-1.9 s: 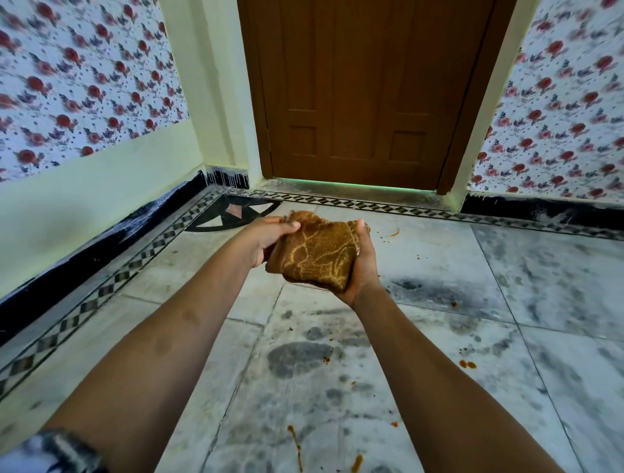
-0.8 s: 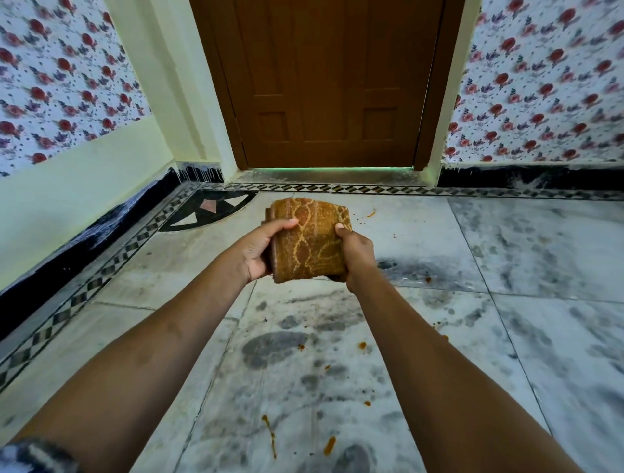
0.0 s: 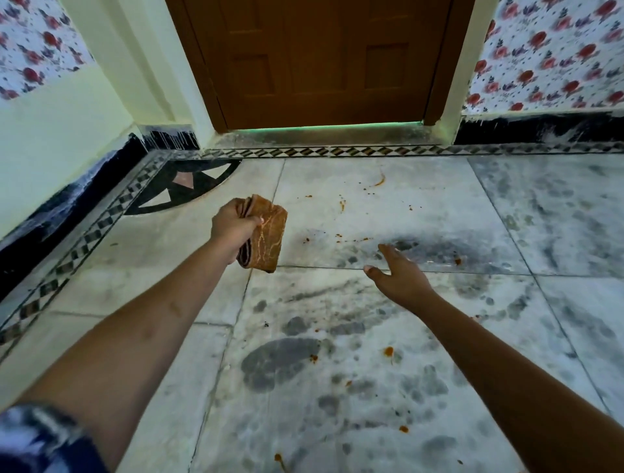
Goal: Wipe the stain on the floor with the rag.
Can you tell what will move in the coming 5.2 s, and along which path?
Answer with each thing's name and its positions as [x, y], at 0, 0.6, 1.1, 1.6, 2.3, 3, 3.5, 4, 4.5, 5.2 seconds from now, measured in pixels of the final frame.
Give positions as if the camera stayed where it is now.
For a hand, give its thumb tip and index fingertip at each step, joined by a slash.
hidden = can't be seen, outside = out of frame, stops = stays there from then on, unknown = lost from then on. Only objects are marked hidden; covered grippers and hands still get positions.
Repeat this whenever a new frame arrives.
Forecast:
folded brown patterned rag: [262, 232] [292, 238] [291, 245] [285, 234] [299, 216] [294, 229] [299, 214] [311, 203] [331, 190] [315, 192]
left hand: [262, 214]/[250, 205] [299, 255]/[303, 232] [318, 241]/[309, 219] [307, 234]/[298, 215] [327, 221]/[316, 201] [315, 242]/[310, 219] [315, 227]/[315, 206] [328, 213]/[326, 196] [352, 198]/[350, 183] [334, 195]/[328, 180]
right hand: [364, 262]/[378, 240] [357, 253]/[374, 229] [360, 240]/[380, 223] [362, 240]/[379, 225] stops

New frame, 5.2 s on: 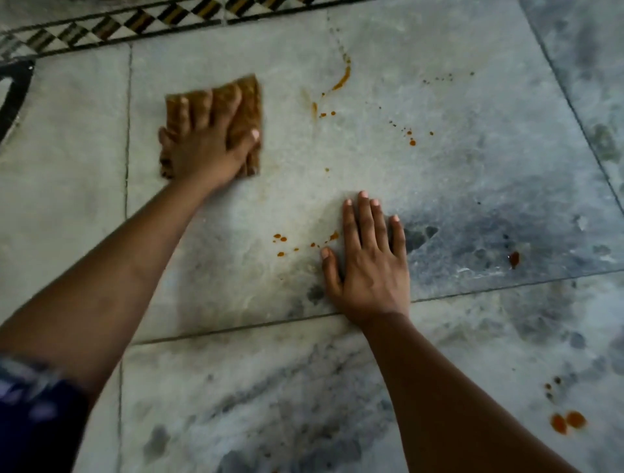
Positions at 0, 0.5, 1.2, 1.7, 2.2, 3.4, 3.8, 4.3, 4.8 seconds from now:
folded brown patterned rag: [213, 129] [222, 141] [276, 85] [306, 68] [299, 30] [330, 116] [350, 128] [382, 97] [375, 114]
left hand: [254, 131]/[233, 92] [258, 137]/[249, 107] [324, 79]/[308, 52] [354, 70]/[341, 39] [344, 24]/outside [357, 134]/[352, 87] [388, 150]/[388, 102] [428, 98]/[423, 69] [422, 125]/[420, 89]
right hand: [327, 248]/[352, 201] [326, 248]/[353, 196] [420, 210]/[459, 169] [416, 209]/[459, 167] [414, 209]/[455, 169] [412, 212]/[453, 177] [414, 211]/[457, 169] [420, 210]/[464, 169] [533, 213]/[572, 184]

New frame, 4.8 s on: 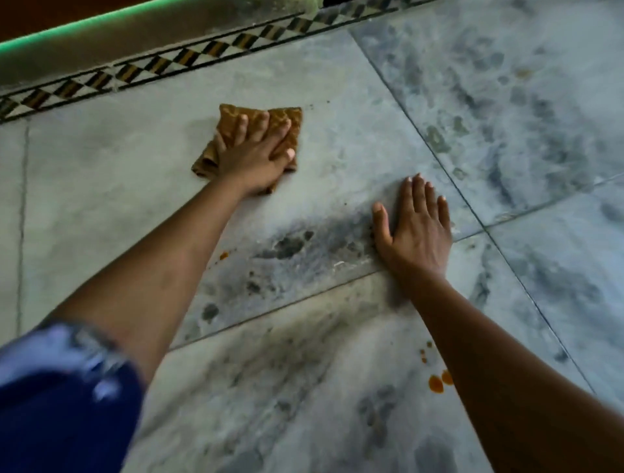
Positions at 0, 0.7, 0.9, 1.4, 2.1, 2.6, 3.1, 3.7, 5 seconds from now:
folded brown patterned rag: [252, 145] [286, 122] [305, 91] [299, 140] [382, 199] [357, 218] [306, 231] [285, 279] [209, 297]
left hand: [292, 148]/[287, 120] [299, 129]/[299, 96] [341, 97]/[326, 65] [332, 144]/[328, 112] [429, 218]/[423, 176] [395, 237]/[397, 197] [341, 249]/[342, 208] [323, 292]/[323, 249] [255, 298]/[244, 256]
right hand: [382, 204]/[415, 176] [383, 203]/[414, 175] [381, 204]/[412, 175] [387, 203]/[418, 174] [461, 225]/[485, 190] [459, 222]/[486, 189] [363, 250]/[385, 215] [361, 250]/[386, 213] [299, 309]/[321, 254]

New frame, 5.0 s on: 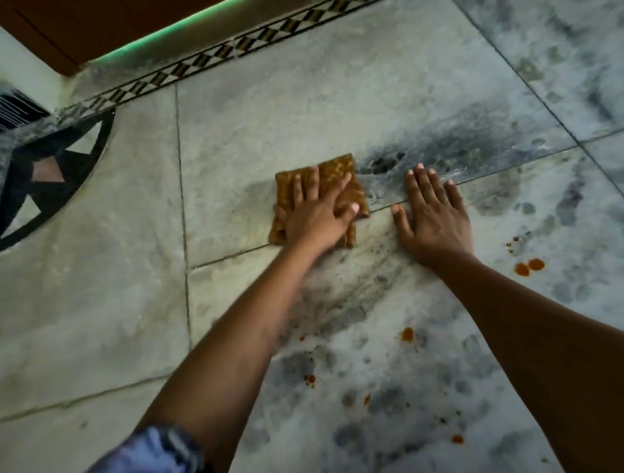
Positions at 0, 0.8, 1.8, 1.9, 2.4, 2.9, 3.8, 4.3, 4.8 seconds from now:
folded brown patterned rag: [318, 202] [270, 167] [186, 319] [202, 329] [299, 346] [299, 341] [286, 372] [367, 374] [387, 405]
left hand: [356, 202]/[346, 171] [303, 168]/[288, 141] [188, 313]/[191, 276] [205, 333]/[205, 294] [343, 368]/[337, 320] [349, 365]/[334, 315] [303, 416]/[269, 346] [390, 424]/[374, 354] [440, 435]/[442, 367]
right hand: [395, 206]/[413, 168] [398, 206]/[414, 167] [380, 336]/[393, 256] [393, 360]/[390, 267] [402, 346]/[394, 268] [427, 331]/[408, 270] [424, 320]/[418, 271] [456, 350]/[443, 290] [479, 364]/[459, 296]

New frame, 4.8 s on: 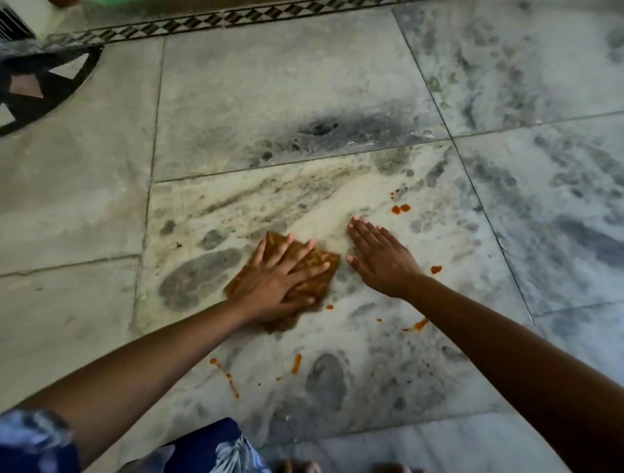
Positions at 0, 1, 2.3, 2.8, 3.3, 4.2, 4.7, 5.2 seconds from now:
folded brown patterned rag: [286, 278] [363, 192] [384, 233] [406, 237] [427, 260] [393, 308] [430, 380] [376, 346]
left hand: [317, 297]/[328, 259] [397, 189]/[397, 161] [407, 256]/[418, 224] [439, 246]/[449, 221] [460, 272]/[456, 235] [413, 319]/[413, 280] [469, 396]/[454, 349] [413, 348]/[388, 311]
right hand: [348, 252]/[351, 220] [455, 260]/[479, 237] [454, 260]/[480, 236] [468, 260]/[480, 238] [484, 284]/[498, 251] [488, 283]/[501, 251] [495, 285]/[502, 255] [482, 296]/[485, 263]

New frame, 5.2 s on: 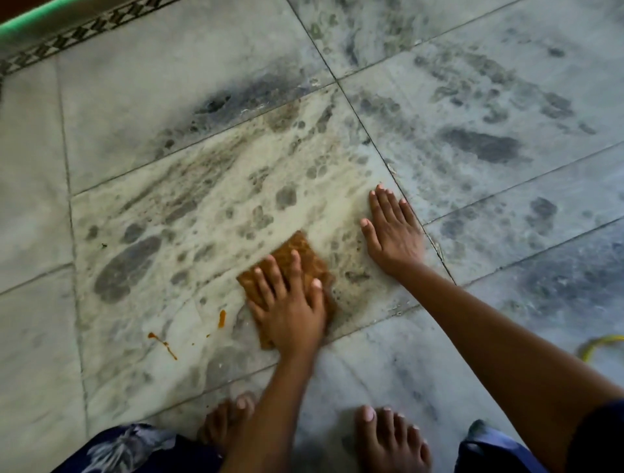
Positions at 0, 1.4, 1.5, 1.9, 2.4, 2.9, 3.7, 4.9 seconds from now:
folded brown patterned rag: [287, 287] [238, 327] [210, 307] [225, 348] [202, 348] [199, 343] [132, 338] [125, 313]
left hand: [318, 280]/[296, 255] [265, 325]/[250, 296] [236, 298]/[218, 272] [252, 347]/[233, 316] [220, 346]/[204, 317] [227, 342]/[210, 309] [162, 332]/[142, 301] [150, 300]/[138, 274]
right hand: [366, 218]/[376, 189] [288, 250]/[298, 217] [278, 267]/[284, 232] [274, 277]/[278, 241] [273, 279]/[278, 241] [273, 278]/[278, 241] [273, 278]/[278, 242] [284, 273]/[291, 238]

